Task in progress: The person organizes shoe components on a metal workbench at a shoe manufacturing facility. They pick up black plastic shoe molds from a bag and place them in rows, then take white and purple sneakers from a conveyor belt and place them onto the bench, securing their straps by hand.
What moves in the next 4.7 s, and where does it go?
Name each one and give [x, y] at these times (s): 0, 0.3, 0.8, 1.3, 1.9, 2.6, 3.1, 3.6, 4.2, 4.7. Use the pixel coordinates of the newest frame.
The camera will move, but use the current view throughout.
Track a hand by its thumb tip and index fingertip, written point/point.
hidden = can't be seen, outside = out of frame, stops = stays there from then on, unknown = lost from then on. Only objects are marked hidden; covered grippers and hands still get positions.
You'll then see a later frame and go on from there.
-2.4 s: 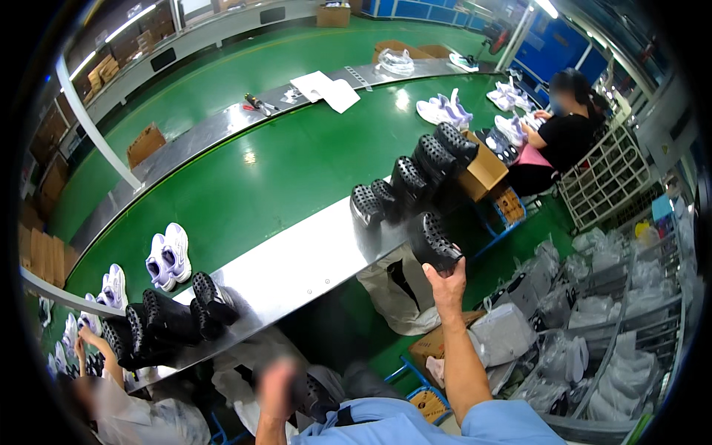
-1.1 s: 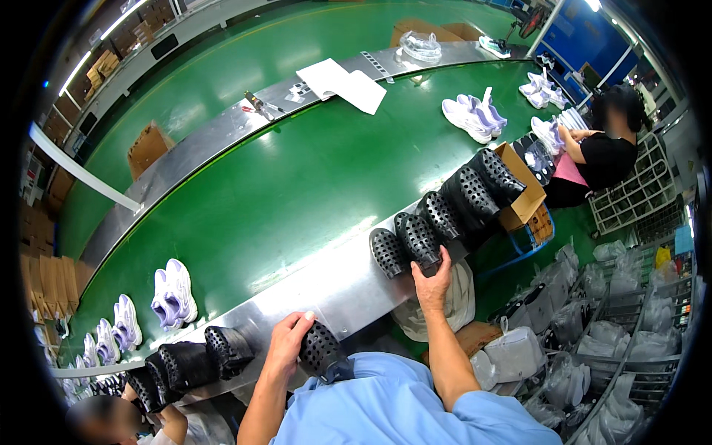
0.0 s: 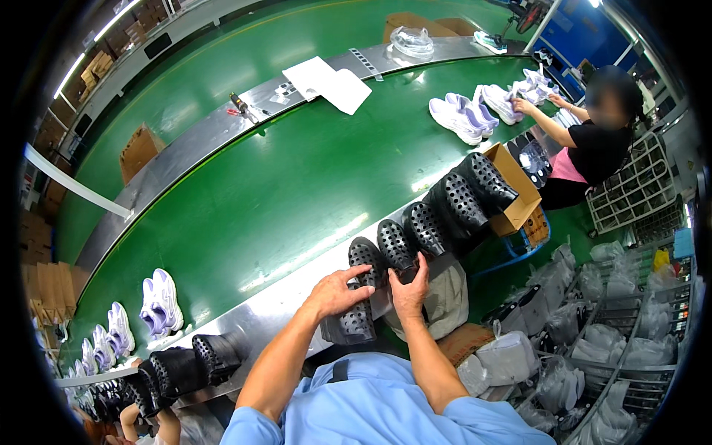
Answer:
stack of black perforated shoe molds: [350, 317] [352, 316] [365, 316] [329, 335] [258, 356] [202, 356] [211, 361] [215, 360] [206, 369] [208, 362]
left hand: [372, 291]/[366, 267] [373, 287]/[366, 263] [381, 286]/[374, 262] [319, 292]/[309, 266] [290, 375]/[245, 370] [241, 374]/[221, 381] [239, 369]/[227, 375] [237, 367]/[224, 373] [236, 374]/[213, 382] [237, 364]/[218, 373]
right hand: [390, 271]/[420, 251] [391, 272]/[420, 251] [404, 275]/[423, 258] [328, 319]/[331, 287] [253, 343]/[251, 315] [175, 351]/[175, 337] [185, 355]/[186, 345] [191, 350]/[191, 336] [198, 356]/[185, 337] [215, 373]/[198, 368]

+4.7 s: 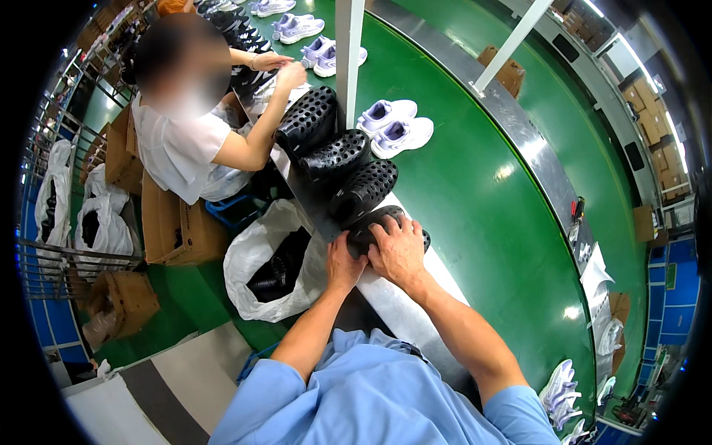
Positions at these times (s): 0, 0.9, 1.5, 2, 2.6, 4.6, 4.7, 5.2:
stack of black perforated shoe molds: [373, 230] [386, 223] stops
black perforated shoe mold: hidden [408, 228] [455, 339] [457, 345] [456, 343] [511, 399] [503, 402] [485, 407]
left hand: [365, 255]/[347, 231] [389, 259]/[385, 243] [426, 328]/[432, 345] [426, 339]/[431, 356] [429, 337]/[431, 352] [480, 343]/[477, 341] [485, 347]/[480, 346] [508, 389]/[501, 393]
right hand: [373, 251]/[371, 224] [453, 303]/[455, 295] [487, 346]/[469, 347] [489, 351]/[472, 351] [486, 347]/[470, 345] [498, 416]/[497, 413] [497, 418]/[491, 412] [471, 423]/[470, 417]

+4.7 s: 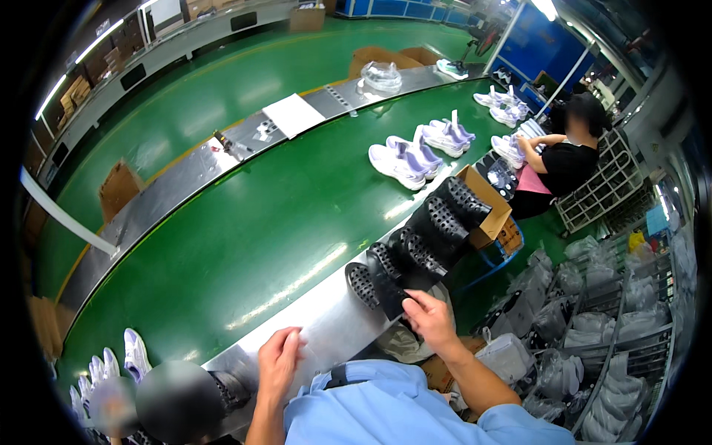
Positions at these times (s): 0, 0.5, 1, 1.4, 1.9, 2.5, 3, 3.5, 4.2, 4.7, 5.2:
black perforated shoe mold: [387, 286] [390, 309] [382, 310] [405, 280] [386, 259] [386, 259] [386, 259] hidden hidden hidden hidden
left hand: [295, 334]/[301, 331] [357, 299]/[373, 292] [359, 303]/[372, 299] [352, 322]/[358, 322] [327, 338]/[332, 338] [308, 342]/[314, 343] [297, 360]/[301, 359] [294, 395]/[287, 393] [286, 399]/[285, 399] [295, 373]/[284, 363] [301, 379]/[290, 372]
right hand: [404, 301]/[399, 300] [415, 317]/[401, 328] [407, 315]/[396, 327] [419, 298]/[425, 288] [391, 286]/[410, 265] [423, 269]/[437, 254] [387, 295]/[396, 274] [363, 305]/[364, 288] outside [366, 227]/[366, 216] [345, 269]/[350, 267]

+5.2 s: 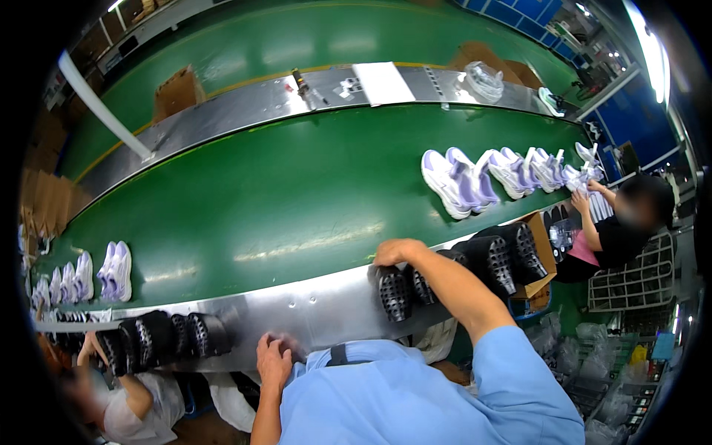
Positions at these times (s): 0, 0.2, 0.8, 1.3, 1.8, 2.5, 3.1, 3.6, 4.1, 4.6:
black perforated shoe mold: hidden hidden hidden hidden [498, 259] [500, 260] [351, 318] [342, 298] [344, 292] hidden
white and purple sneaker: [444, 185] [444, 185] [437, 188] [351, 188] [279, 303] [282, 301] [282, 301] [282, 301] [282, 301] [295, 300]
white and purple sneaker: [471, 179] [471, 179] [461, 178] [394, 185] [300, 280] [311, 281] [335, 281] [335, 276] [338, 274] [329, 289]
left hand: [288, 353]/[279, 341] [288, 352]/[279, 343] [281, 357]/[273, 349] [301, 306]/[291, 289] [275, 302]/[264, 277] [298, 277]/[288, 277] [331, 280]/[326, 278] [335, 288]/[336, 267] [335, 301]/[321, 284] [300, 328]/[279, 310]
right hand: [377, 263]/[382, 261] [384, 242]/[391, 240] [457, 192]/[464, 190] [373, 185]/[385, 183] [297, 313]/[306, 302] [496, 280]/[515, 275] [363, 325]/[381, 333] [341, 315]/[355, 301] [348, 297]/[360, 291] [332, 313]/[350, 302]

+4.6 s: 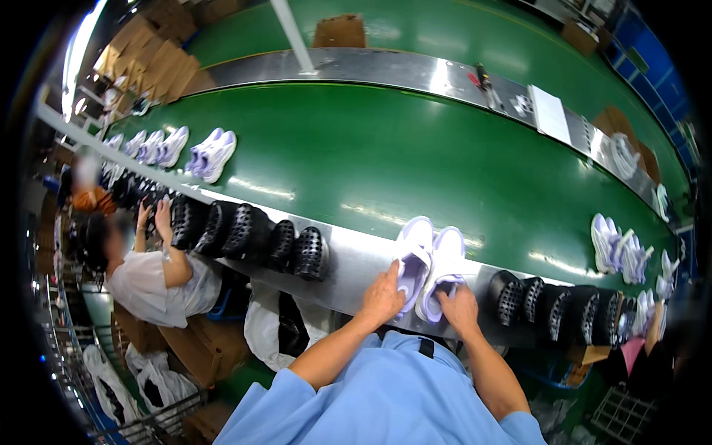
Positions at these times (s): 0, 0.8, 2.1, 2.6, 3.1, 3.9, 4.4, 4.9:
black perforated shoe mold: [215, 227] [204, 224] [414, 300] [409, 279] [409, 273] hidden hidden hidden
white and purple sneaker: [409, 265] [403, 268] [412, 258] [402, 265] [405, 261] [395, 261] [393, 253] [389, 254]
left hand: [405, 292]/[393, 266] [202, 256]/[186, 245] [407, 260]/[406, 243] [404, 262]/[401, 259] [395, 291]/[389, 252] [378, 270]/[378, 257] [385, 279]/[384, 250] [391, 279]/[393, 276]
right hand: [438, 292]/[455, 291] [416, 325]/[427, 324] [418, 320]/[437, 322] [402, 299]/[408, 279] [408, 286]/[427, 278] [402, 274]/[390, 266] [409, 259]/[411, 254] [424, 254]/[420, 258]

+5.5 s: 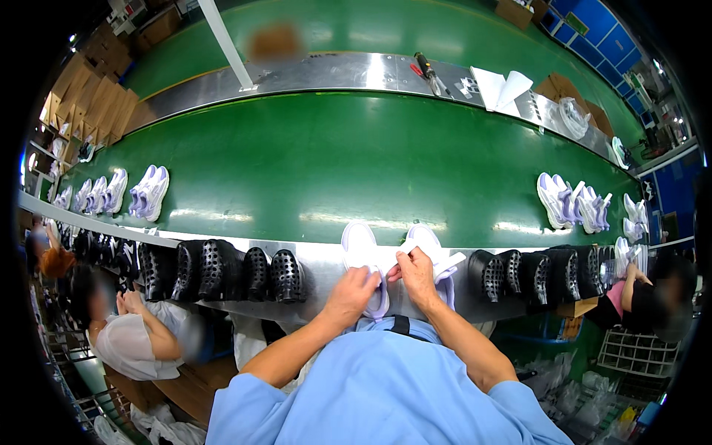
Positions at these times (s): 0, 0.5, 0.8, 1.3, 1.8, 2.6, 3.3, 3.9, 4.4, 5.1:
white and purple sneaker: [364, 263] [362, 270] [364, 270] [358, 293] [365, 308] [364, 314] [357, 276] stops
white and purple sneaker: [432, 261] [432, 261] [432, 261] [432, 261] [432, 261] [432, 261] [432, 261] [427, 266] [421, 272] [420, 264]
left hand: [374, 291]/[375, 284] [366, 311]/[348, 300] [365, 309]/[358, 297] [332, 317]/[322, 280] [331, 316]/[338, 279] [338, 313]/[354, 280] [354, 308]/[343, 303] [351, 307]/[342, 312] [401, 304]/[399, 297] [426, 289]/[407, 293]
right hand: [399, 253]/[394, 256] [388, 264]/[385, 259] [384, 281]/[383, 273] [386, 318]/[386, 309] [381, 326]/[386, 321] [373, 323]/[384, 320] [364, 309]/[372, 291] [427, 294]/[438, 287] [422, 294]/[431, 272] [405, 298]/[409, 302]

